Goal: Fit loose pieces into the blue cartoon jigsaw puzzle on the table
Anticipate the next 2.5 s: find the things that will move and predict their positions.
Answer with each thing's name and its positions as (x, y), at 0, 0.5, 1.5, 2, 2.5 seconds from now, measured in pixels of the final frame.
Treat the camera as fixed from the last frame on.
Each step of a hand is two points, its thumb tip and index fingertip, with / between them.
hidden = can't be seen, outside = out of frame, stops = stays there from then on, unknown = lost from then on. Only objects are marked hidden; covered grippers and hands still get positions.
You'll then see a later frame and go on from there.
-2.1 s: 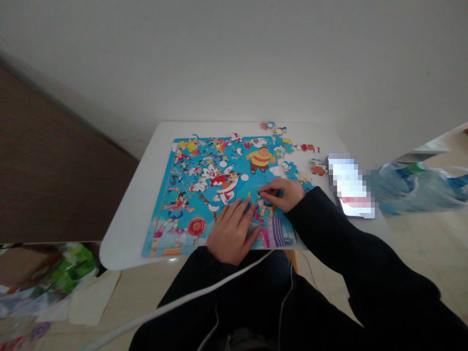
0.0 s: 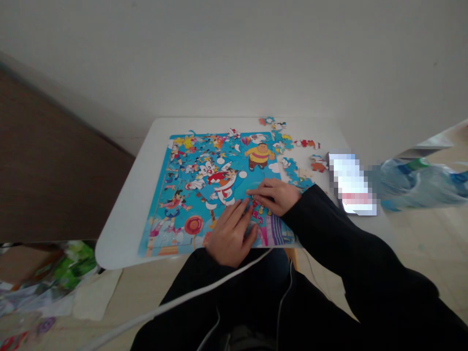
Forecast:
small blue and yellow jigsaw piece: (249, 196) (250, 195) (259, 186) (280, 163) (284, 161)
right hand: (255, 197)/(246, 194) (254, 197)/(248, 195) (263, 186)/(260, 186) (282, 166)/(278, 166) (286, 165)/(283, 165)

